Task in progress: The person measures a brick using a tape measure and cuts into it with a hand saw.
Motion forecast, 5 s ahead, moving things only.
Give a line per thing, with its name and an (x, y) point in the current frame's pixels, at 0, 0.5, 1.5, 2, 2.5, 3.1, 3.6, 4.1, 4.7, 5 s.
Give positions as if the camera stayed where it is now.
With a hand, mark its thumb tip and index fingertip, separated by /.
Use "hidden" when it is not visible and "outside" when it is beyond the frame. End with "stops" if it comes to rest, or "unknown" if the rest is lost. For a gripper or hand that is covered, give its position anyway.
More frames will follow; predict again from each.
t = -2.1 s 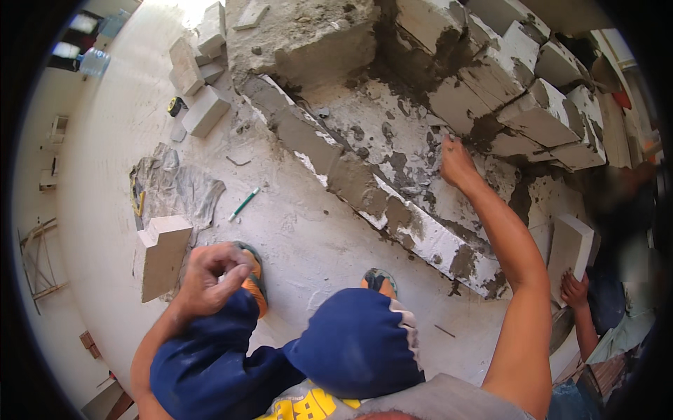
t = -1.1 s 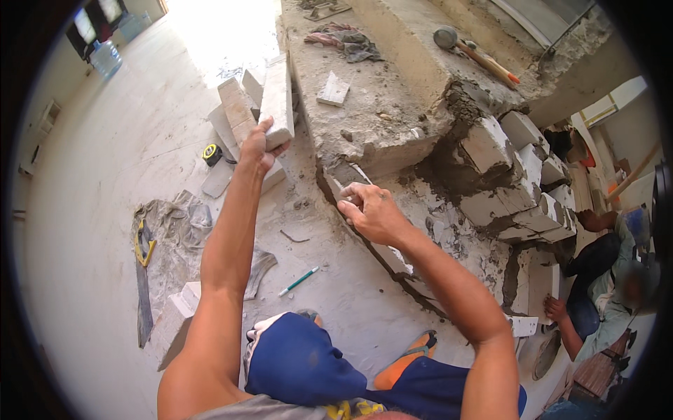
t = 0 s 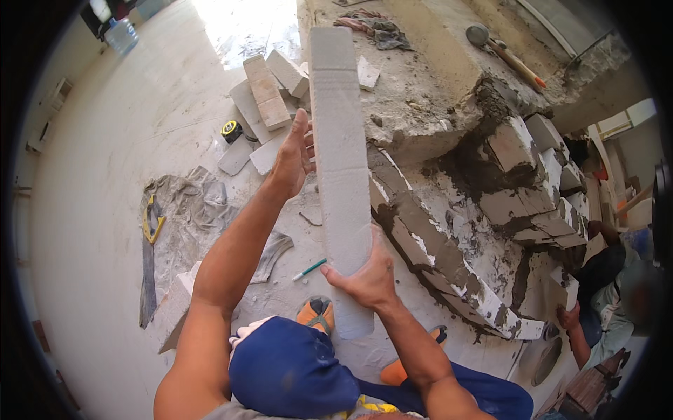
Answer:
long narrow white brick: (343, 181) (447, 101) (473, 194) (460, 201) (422, 188) (414, 187) (435, 190) (452, 213) (279, 128) (291, 85)
left hand: (300, 112)/(321, 120) (356, 63)/(343, 59) (408, 94)/(403, 75) (334, 214)/(334, 213) (322, 262)/(329, 236) (323, 262)/(327, 237) (328, 265)/(332, 238) (390, 249)/(388, 235) (278, 117)/(273, 127) (290, 76)/(269, 74)
right hand: (327, 267)/(361, 222) (439, 121)/(466, 93) (444, 185)/(465, 151) (436, 208)/(448, 178) (395, 196)/(402, 168) (389, 194)/(397, 165) (414, 196)/(423, 169) (428, 190)/(450, 158) (372, 270)/(368, 248) (400, 278)/(399, 260)

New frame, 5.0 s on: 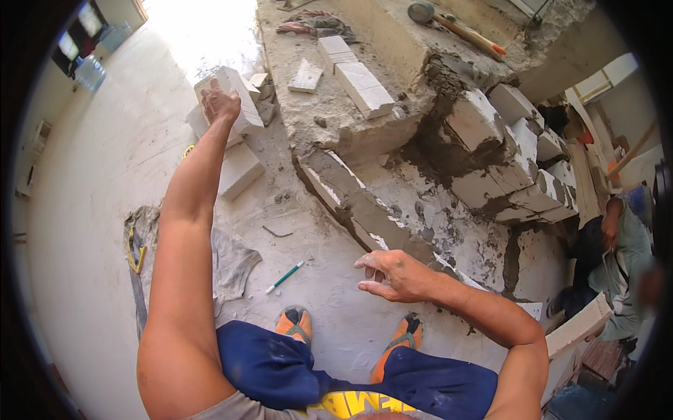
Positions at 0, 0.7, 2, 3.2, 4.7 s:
short broken white brick piece: (364, 89) (364, 85) (274, 227) (342, 72) (342, 72)
small rectangular white brick: (241, 171) (241, 171) (241, 171) (249, 156) (379, 66)
left hand: (235, 91)/(217, 92) (288, 101)/(281, 91) (283, 231)/(288, 219) (250, 164)/(232, 136) (308, 338)/(300, 337)
right hand: (361, 283)/(359, 264) (352, 106)/(377, 84) (280, 264)/(289, 214) (419, 159)/(422, 137) (414, 185)/(411, 172)

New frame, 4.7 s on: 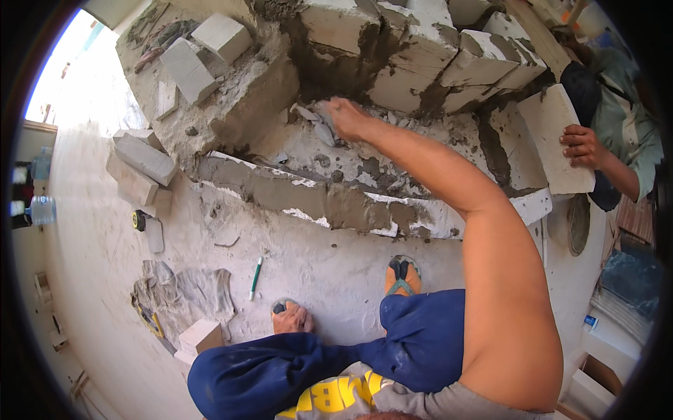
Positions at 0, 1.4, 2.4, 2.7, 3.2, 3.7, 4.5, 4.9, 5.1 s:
black and yellow tape measure: (139, 220) (139, 220) (148, 209) (139, 211) (269, 296) (352, 311) (342, 314) (342, 319) (341, 326)
left hand: (311, 321)/(303, 324) (333, 376)/(338, 362) (151, 215)/(140, 201) (143, 210)/(126, 210) (265, 280)/(262, 277) (335, 306)/(347, 283) (354, 309)/(344, 278) (353, 309)/(352, 302) (338, 309)/(355, 307)
right hand: (336, 122)/(327, 110) (173, 208)/(174, 212) (357, 349)/(371, 348) (347, 349)/(352, 346) (314, 308)/(309, 292) (348, 310)/(342, 295) (338, 311)/(341, 303) (342, 307)/(352, 308) (344, 305)/(352, 306)

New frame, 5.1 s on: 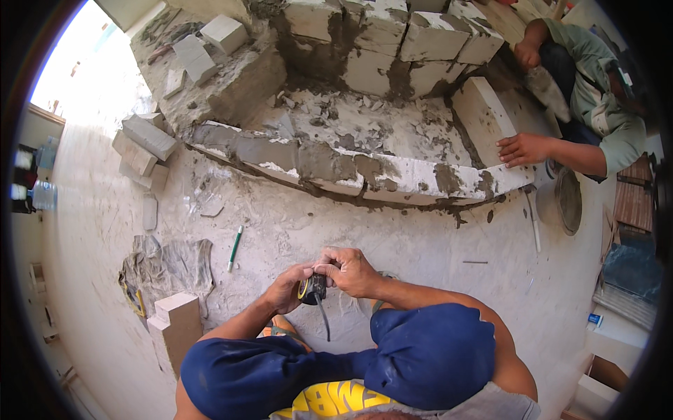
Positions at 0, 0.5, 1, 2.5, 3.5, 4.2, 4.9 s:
black and yellow tape measure: (311, 288) (308, 279) (300, 311) (291, 309) (244, 270) (244, 270) (240, 227)
left hand: (309, 269)/(329, 273) (324, 286)/(318, 268) (315, 302)/(317, 306) (301, 296)/(301, 310) (257, 251)/(259, 266) (255, 250)/(257, 265) (257, 204)/(258, 222)
right hand: (317, 268)/(326, 271) (317, 275)/(319, 271) (355, 227)/(353, 228) (411, 105)/(417, 68) (300, 111)/(306, 124) (300, 106)/(309, 121) (323, 75)/(327, 84)

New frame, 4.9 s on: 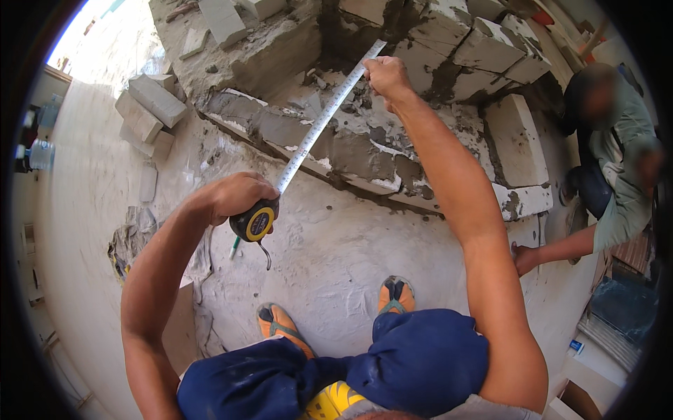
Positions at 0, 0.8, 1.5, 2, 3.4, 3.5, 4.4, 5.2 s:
black and yellow tape measure: (256, 218) (263, 213) (258, 220) (260, 209) (264, 214) (264, 214) (264, 212) (259, 239)
left hand: (277, 192)/(275, 213) (283, 186)/(277, 203) (276, 199)/(270, 219) (278, 195)/(271, 217) (284, 193)/(278, 216) (283, 193)/(277, 216) (284, 193)/(277, 215) (284, 219)/(276, 250)
right hand: (364, 60)/(367, 70) (369, 60)/(369, 71) (374, 60)/(377, 70) (379, 55)/(377, 60) (381, 54)/(378, 61) (382, 54)/(378, 61) (382, 53)/(378, 59) (346, 62)/(350, 63)

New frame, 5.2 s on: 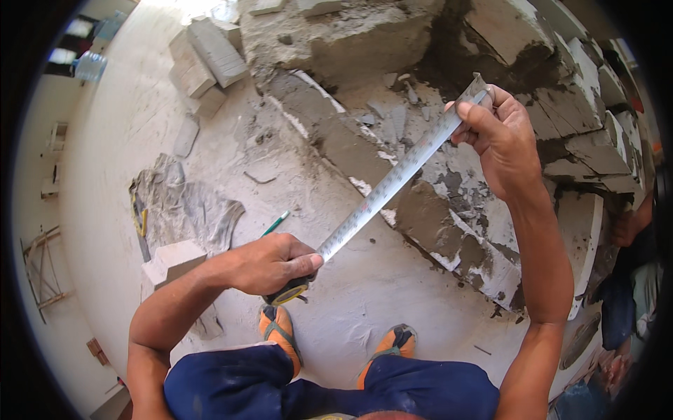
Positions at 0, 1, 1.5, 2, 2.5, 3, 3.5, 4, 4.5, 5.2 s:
black and yellow tape measure: (288, 288) (194, 399) (140, 366) (182, 359) (188, 368) (168, 327) (165, 311) (164, 314) (165, 308) (165, 306)
large notched white brick: (176, 268) (176, 268) (180, 272) (178, 283) (190, 274) (184, 276) stops
left hand: (322, 258)/(302, 282) (169, 382)/(189, 385) (124, 367)/(130, 357) (168, 349)/(179, 349) (182, 354)/(190, 361) (169, 311)/(173, 322) (172, 299)/(175, 310) (169, 301)/(174, 306) (168, 299)/(174, 301) (168, 297)/(173, 300)
right hand: (462, 104)/(465, 107) (129, 282)/(124, 267) (173, 295)/(148, 276) (160, 300)/(145, 270) (171, 277)/(174, 263) (159, 251)/(150, 243) (168, 258)/(161, 255) (166, 249)/(161, 245) (167, 239)/(160, 238) (166, 236)/(161, 234)

